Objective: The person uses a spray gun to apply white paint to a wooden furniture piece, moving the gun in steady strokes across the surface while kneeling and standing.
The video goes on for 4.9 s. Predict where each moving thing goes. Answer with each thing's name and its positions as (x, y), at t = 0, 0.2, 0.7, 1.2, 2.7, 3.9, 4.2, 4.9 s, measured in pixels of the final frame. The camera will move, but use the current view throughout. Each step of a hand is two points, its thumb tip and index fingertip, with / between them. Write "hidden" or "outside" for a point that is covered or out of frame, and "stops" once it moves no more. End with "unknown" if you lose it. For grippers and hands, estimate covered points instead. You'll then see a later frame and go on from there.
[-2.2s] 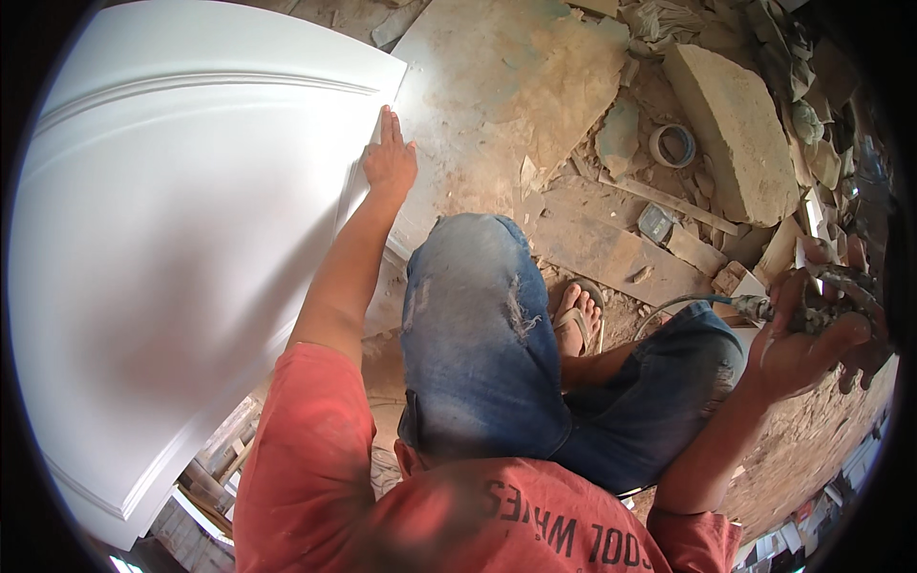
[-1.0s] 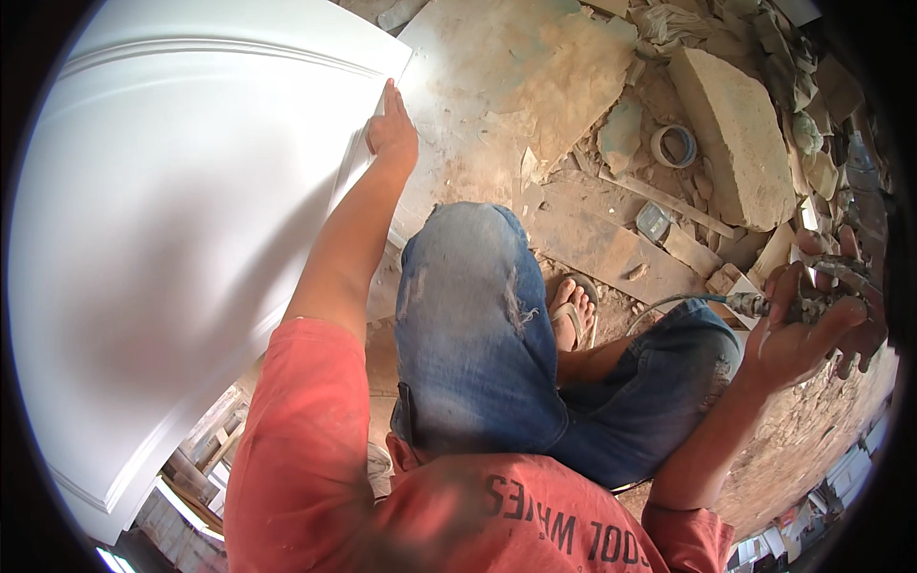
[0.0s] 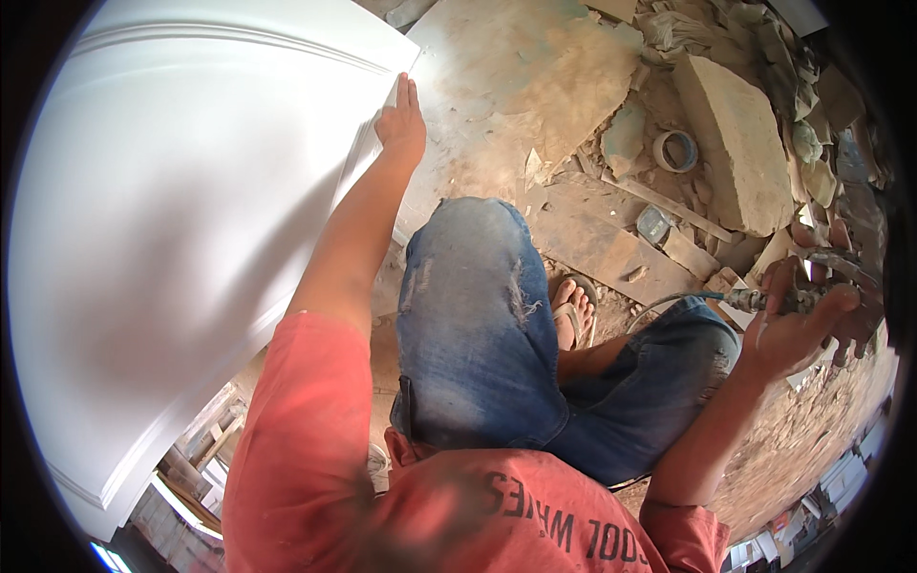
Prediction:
metal paint spray gun: (812, 292) (809, 289) (809, 287) (809, 277) (739, 507) outside outside (186, 555)
long air hose: (671, 297) (669, 298) (667, 300) (663, 298) hidden hidden hidden outside
left hand: (403, 123)/(405, 84) (400, 141)/(396, 105) (393, 179)/(395, 138) (362, 214)/(360, 173) (379, 457)/(388, 449) outside/(476, 572) outside outside/(251, 571)
right hand: (857, 299)/(827, 230) (858, 293)/(823, 228) (855, 293)/(826, 215) (856, 279)/(825, 202) (705, 546)/(730, 525) outside outside (197, 562)/(197, 554)

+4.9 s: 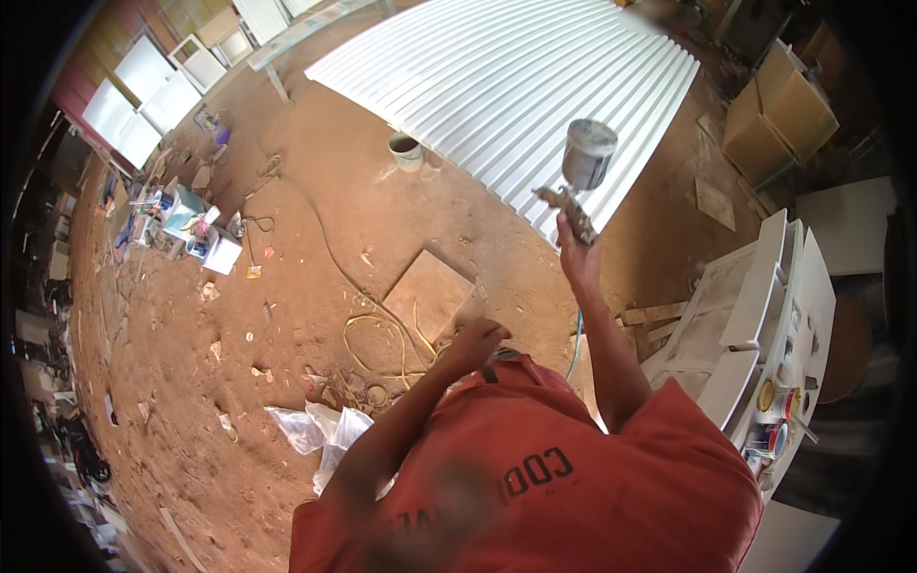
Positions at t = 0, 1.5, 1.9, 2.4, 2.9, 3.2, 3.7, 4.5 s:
metal paint spray gun: (575, 193) (445, 62) (476, 30) (471, 38) (473, 50) (429, 68) (461, 40) (475, 52)
long air hose: (577, 341) (389, 146) (409, 99) (391, 88) (380, 107) (374, 105) (363, 102) (374, 111)
left hand: (503, 326)/(502, 330) (423, 115)/(435, 128) (452, 75)/(464, 88) (422, 83)/(433, 103) (322, 101)/(325, 112) (310, 144)/(309, 151) (311, 141)/(311, 147) (314, 151)/(313, 157)
right hand: (560, 214)/(560, 220) (427, 73)/(423, 90) (460, 40)/(452, 52) (454, 48)/(445, 57) (454, 63)/(445, 71) (409, 77)/(402, 86) (443, 51)/(434, 64) (456, 61)/(447, 75)

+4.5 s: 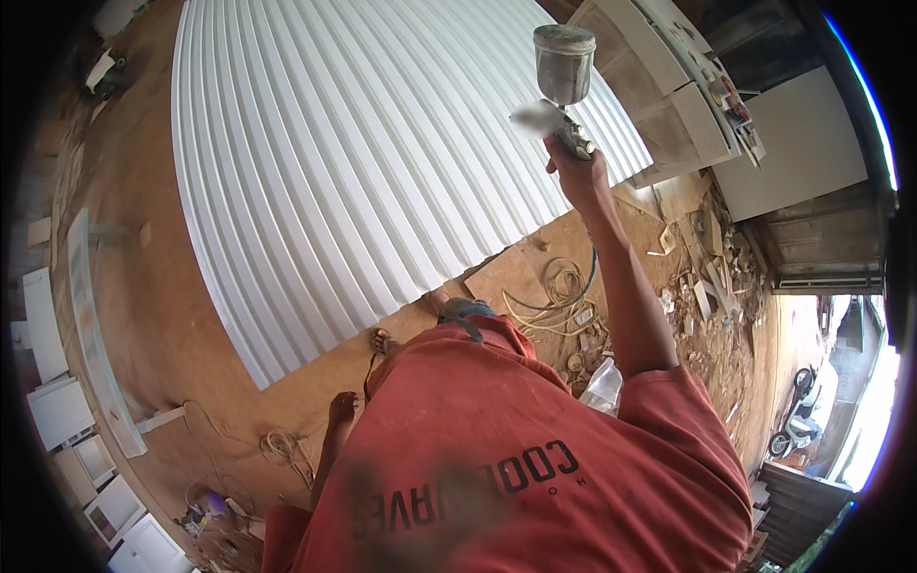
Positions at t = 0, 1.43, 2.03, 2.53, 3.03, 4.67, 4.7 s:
metal paint spray gun: (562, 112) (527, 59) (519, 34) (518, 10) (545, 46) outside outside
long air hose: (592, 275) (599, 224) (596, 205) (575, 176) (614, 224) (579, 155) (577, 153)
left hand: (352, 391)/(356, 392) (365, 391)/(369, 392) (373, 399)/(376, 399) (371, 398)/(373, 400) (367, 392)/(373, 392) (370, 405)/(370, 405) (370, 405)/(370, 405)
right hand: (551, 139)/(555, 163) (531, 84)/(545, 107) (515, 51)/(529, 75) (501, 28)/(518, 51) (541, 66)/(556, 92) (513, 8)/(518, 27) (508, 6)/(513, 26)

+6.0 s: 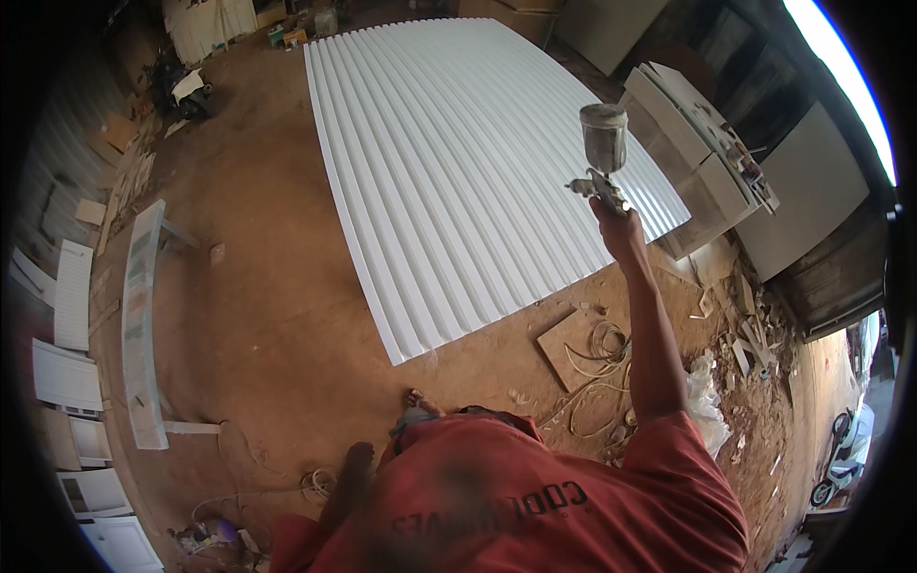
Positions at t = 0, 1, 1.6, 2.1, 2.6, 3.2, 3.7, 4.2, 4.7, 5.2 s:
metal paint spray gun: (603, 176) (593, 278) (460, 276) (378, 112) (405, 84) (404, 89) (367, 51) (372, 52) (366, 74) (341, 35)
long air hose: (628, 344) (563, 459) (434, 453) (336, 315) (333, 208) (288, 180) (290, 125) (300, 117) (268, 130) (272, 101)
left hand: (369, 449)/(371, 449) (314, 445)/(314, 450) (315, 412)/(319, 410) (331, 370)/(329, 375) (275, 258)/(278, 260) (248, 184)/(256, 192) (249, 151)/(255, 157) (272, 129)/(275, 136) (270, 124)/(271, 131) (262, 112)/(263, 119)
right hand: (592, 200)/(598, 208) (574, 296)/(584, 284) (431, 305)/(442, 306) (355, 130)/(368, 152) (390, 88)/(396, 110) (390, 93)/(393, 114) (359, 55)/(360, 70) (361, 56)/(368, 67) (354, 78)/(361, 87) (330, 39)/(336, 51)

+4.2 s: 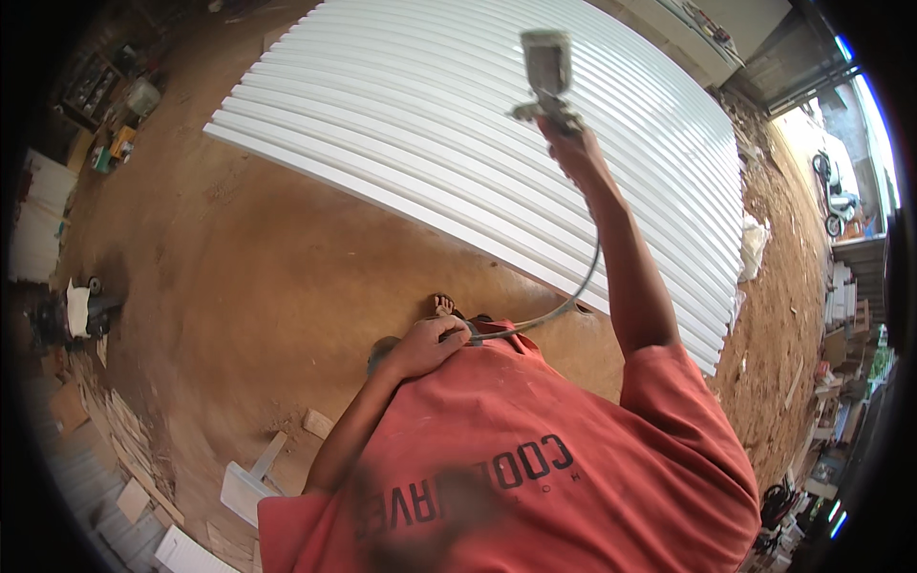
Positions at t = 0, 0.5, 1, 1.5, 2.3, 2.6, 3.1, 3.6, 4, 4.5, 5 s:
metal paint spray gun: (549, 100) (611, 167) (436, 72) (626, 235) (477, 76) (583, 92) (525, 25) (534, 23) (630, 78) (561, 32) outside
long air hose: (570, 299) (553, 363) (453, 308) (474, 399) (421, 302) (485, 267) (495, 180) (500, 159) (537, 196) (518, 163) (490, 111)
left hand: (467, 335)/(467, 333) (449, 331)/(448, 331) (363, 314)/(367, 318) (378, 343)/(382, 345) (325, 305)/(334, 308) (361, 283)/(374, 282) (394, 233)/(411, 226) (396, 210)/(418, 202) (410, 217)/(440, 209) (409, 221)/(442, 202) (424, 216)/(444, 185)
right hand: (541, 117)/(543, 128) (594, 180)/(593, 184) (420, 91)/(436, 109) (601, 234)/(595, 268) (462, 87)/(468, 122) (556, 94)/(565, 124) (509, 31)/(520, 56) (519, 29)/(529, 51) (614, 79)/(618, 107) (548, 34)/(558, 62) outside/(477, 2)

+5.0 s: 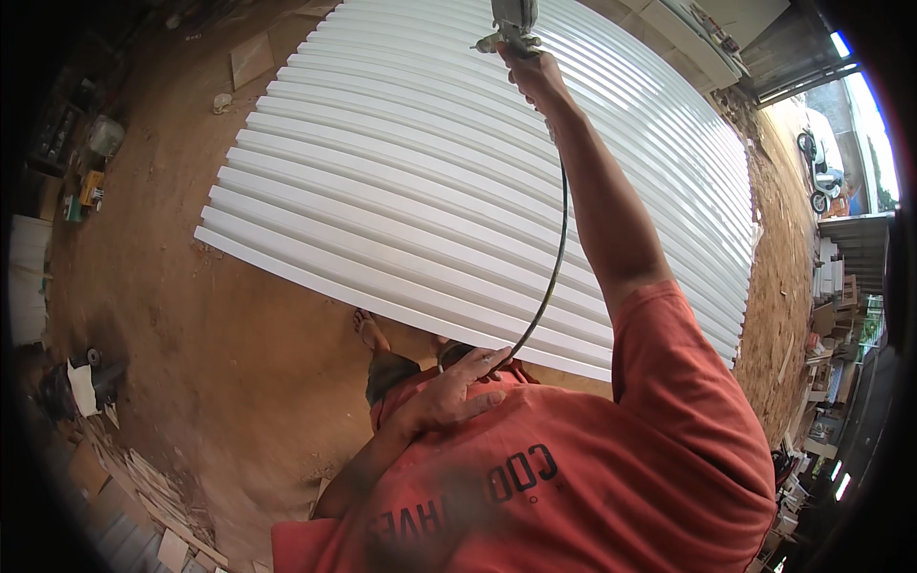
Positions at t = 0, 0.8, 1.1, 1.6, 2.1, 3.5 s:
metal paint spray gun: (513, 34) (665, 141) (606, 101) (423, 60) (369, 238) (352, 370)
long air hose: (555, 272) (590, 305) (573, 299) (468, 309) (350, 413) (306, 461)
left hand: (505, 400)/(508, 346) (486, 390)/(513, 354) (493, 394)/(517, 356) (414, 366)/(419, 357) (295, 348)/(293, 345) (243, 358)/(243, 359)
right hand: (499, 44)/(513, 73) (645, 139)/(653, 170) (590, 103)/(596, 131) (413, 79)/(426, 93) (351, 267)/(370, 269) (324, 378)/(334, 374)

